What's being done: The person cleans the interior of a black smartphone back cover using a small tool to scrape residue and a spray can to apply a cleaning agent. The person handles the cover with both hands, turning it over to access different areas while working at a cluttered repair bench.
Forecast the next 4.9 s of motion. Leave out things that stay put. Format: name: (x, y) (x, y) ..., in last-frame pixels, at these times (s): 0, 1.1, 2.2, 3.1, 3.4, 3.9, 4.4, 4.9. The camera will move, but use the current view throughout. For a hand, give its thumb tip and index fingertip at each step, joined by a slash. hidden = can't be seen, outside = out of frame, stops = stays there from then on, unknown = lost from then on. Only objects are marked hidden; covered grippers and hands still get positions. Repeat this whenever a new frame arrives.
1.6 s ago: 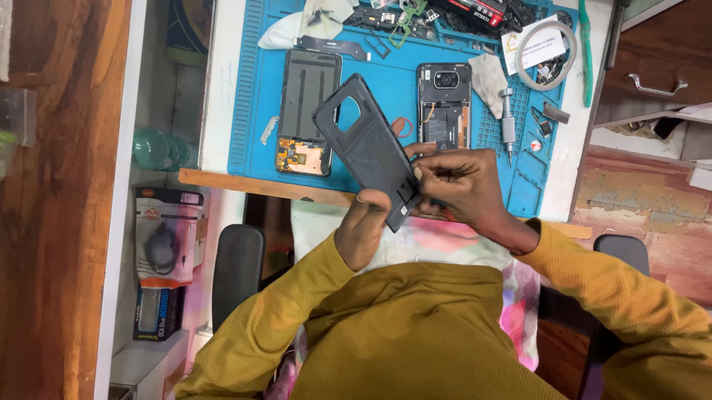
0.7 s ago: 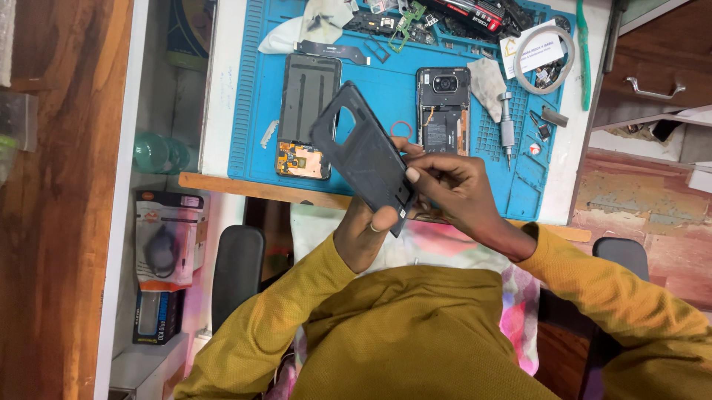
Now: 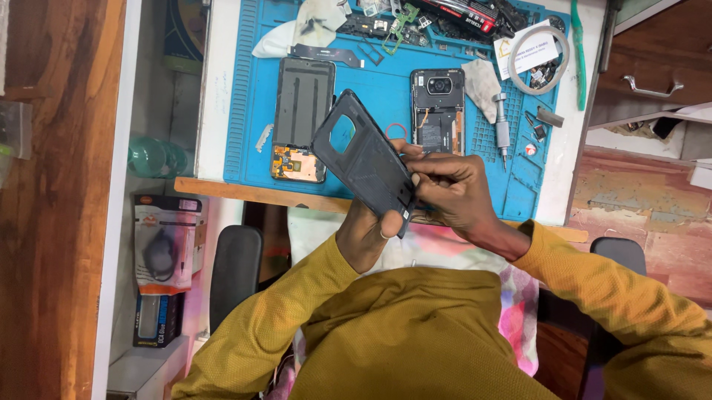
black smartphone back cover: (366, 159) (366, 154) (374, 117) (376, 114) (382, 116) (389, 127) (362, 127) (386, 136)
left hand: (390, 224)/(405, 145) (388, 217)/(397, 140) (355, 144)/(411, 116) (366, 150)/(415, 114) (373, 159)/(423, 121) (405, 196)/(428, 125) (365, 178)/(412, 118) (414, 208)/(435, 119)
right hand: (422, 184)/(405, 169) (417, 182)/(404, 167) (410, 169)/(403, 163) (412, 161)/(407, 151) (413, 163)/(409, 160) (423, 158)/(424, 153) (427, 156)/(422, 147) (431, 163)/(431, 154)

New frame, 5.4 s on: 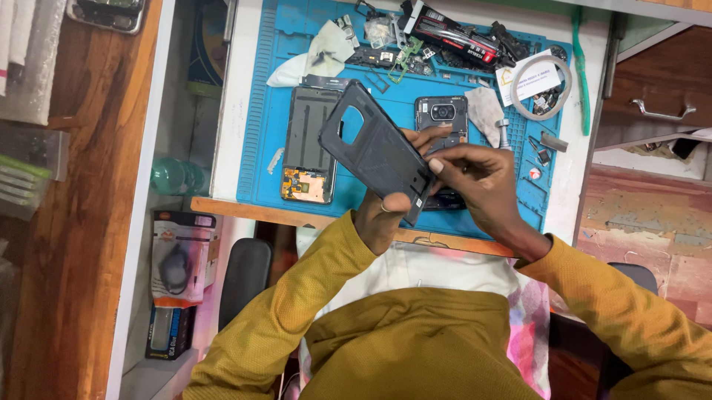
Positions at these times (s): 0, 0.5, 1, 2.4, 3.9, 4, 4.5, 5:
left hand: (399, 206)/(421, 132) (422, 196)/(430, 132) (398, 211)/(427, 133) (401, 210)/(427, 138) (405, 208)/(426, 132) (400, 205)/(415, 131) (409, 198)/(422, 134) (359, 159)/(421, 122)

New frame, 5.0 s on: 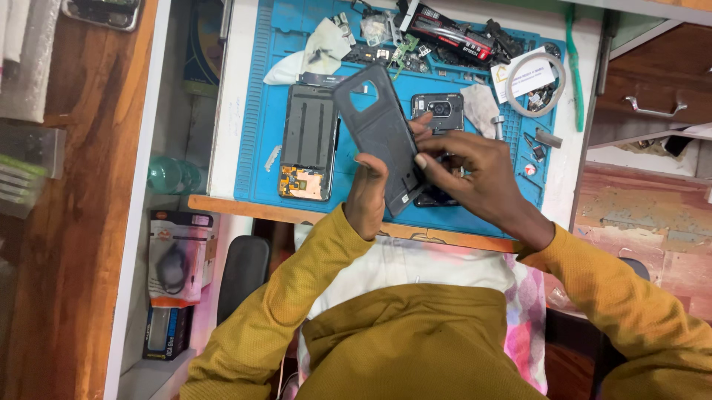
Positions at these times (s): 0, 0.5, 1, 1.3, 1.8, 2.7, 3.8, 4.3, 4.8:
black smartphone back cover: (380, 134) (388, 137) (404, 144) (405, 144) (400, 146) (403, 152) (424, 197) (428, 190) (430, 190)
left hand: (358, 155)/(419, 119) (397, 191)/(417, 124) (409, 197)/(434, 160) (412, 193)/(428, 142) (407, 191)/(416, 127) (407, 196)/(418, 135) (403, 177)/(403, 163) (400, 156)/(400, 138) (411, 158)/(408, 141)
right hand: (423, 163)/(422, 150) (418, 168)/(416, 155) (424, 137)/(422, 142) (426, 139)/(418, 149) (422, 143)/(404, 139) (424, 151)/(411, 145) (445, 154)/(434, 162) (446, 147)/(447, 179) (442, 155)/(448, 182)

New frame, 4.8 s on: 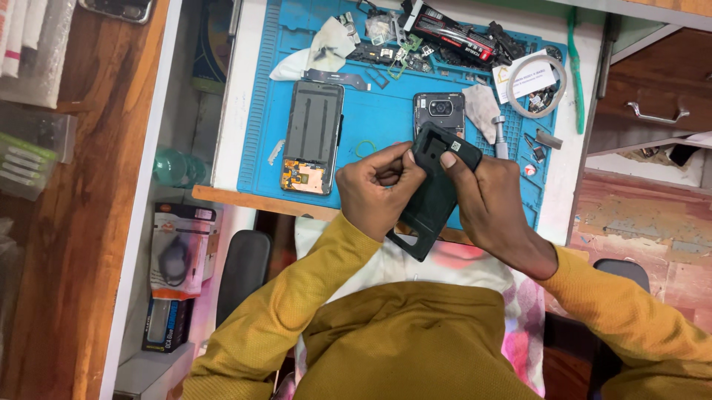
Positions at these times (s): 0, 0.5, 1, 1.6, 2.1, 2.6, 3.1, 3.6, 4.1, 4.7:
black smartphone back cover: (434, 190) (432, 186) (436, 184) (435, 177) (432, 171) stops
left hand: (416, 157)/(412, 141) (407, 155)/(416, 142) (419, 151)/(418, 136) (420, 140)/(416, 131) (413, 144)/(406, 135) (412, 141)/(406, 121) (411, 149)/(406, 133) stops
right hand: (446, 154)/(452, 182) (449, 151)/(453, 181) (452, 150)/(457, 183) (458, 140)/(440, 161) (454, 143)/(444, 165) (458, 143)/(446, 163) (452, 146)/(449, 170) stops

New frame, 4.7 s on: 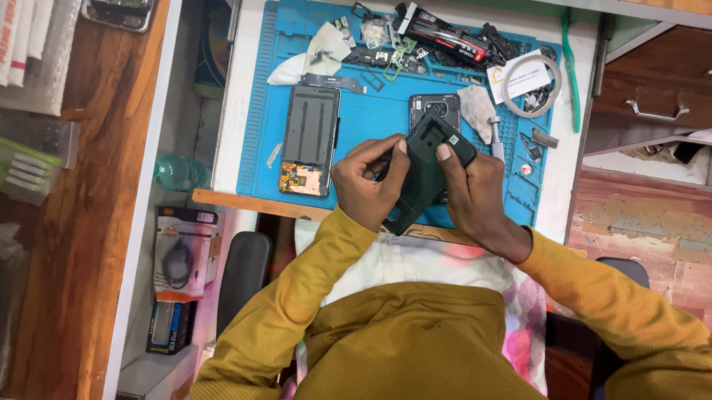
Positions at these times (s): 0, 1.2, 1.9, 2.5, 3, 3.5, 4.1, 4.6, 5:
black smartphone back cover: (425, 172) (422, 173) (424, 172) (423, 171) (421, 174) (425, 173) (426, 175) (427, 175) (446, 149)
left hand: (404, 147)/(403, 138) (406, 147)/(402, 136) (403, 144)/(400, 134) (406, 144)/(400, 135) (404, 149)/(394, 138) (411, 155)/(401, 140) (410, 148)/(406, 140) (404, 147)/(399, 142) (420, 188)/(425, 185)
right hand: (443, 146)/(442, 171) (439, 150)/(442, 174) (442, 147)/(442, 170) (441, 148)/(442, 176) (439, 151)/(442, 177) (447, 146)/(443, 170) (445, 147)/(445, 169) (444, 150)/(445, 173) (486, 119)/(482, 159)

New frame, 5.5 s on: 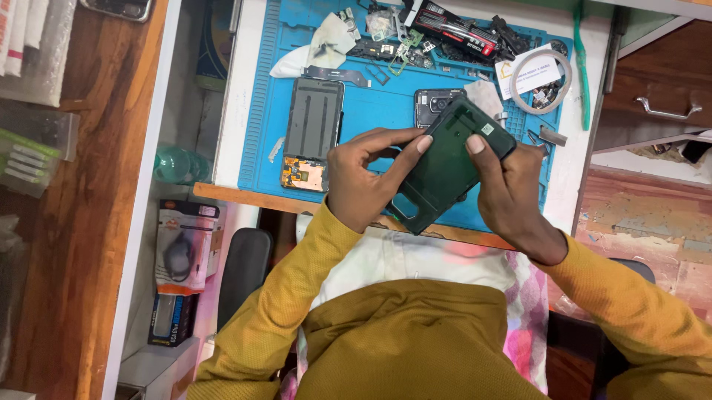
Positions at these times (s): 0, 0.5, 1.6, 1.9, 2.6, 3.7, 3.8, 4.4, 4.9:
black smartphone back cover: (447, 163) (446, 175) (436, 173) (441, 148) (465, 130) (499, 140) (498, 140) (514, 132) (495, 179)
left hand: (426, 143)/(424, 129) (416, 158)/(413, 141) (410, 145)/(412, 140) (401, 153)/(401, 147) (375, 155)/(393, 149) (398, 174)/(400, 155) (399, 175)/(398, 153) (409, 173)/(409, 164) (411, 173)/(412, 171)
right hand: (475, 139)/(476, 168) (464, 151)/(466, 174) (469, 134)/(447, 147) (522, 105)/(460, 113) (527, 98)/(491, 101) (437, 169)/(421, 166) (436, 170)/(422, 170) (451, 156)/(427, 158) (432, 174)/(419, 170)

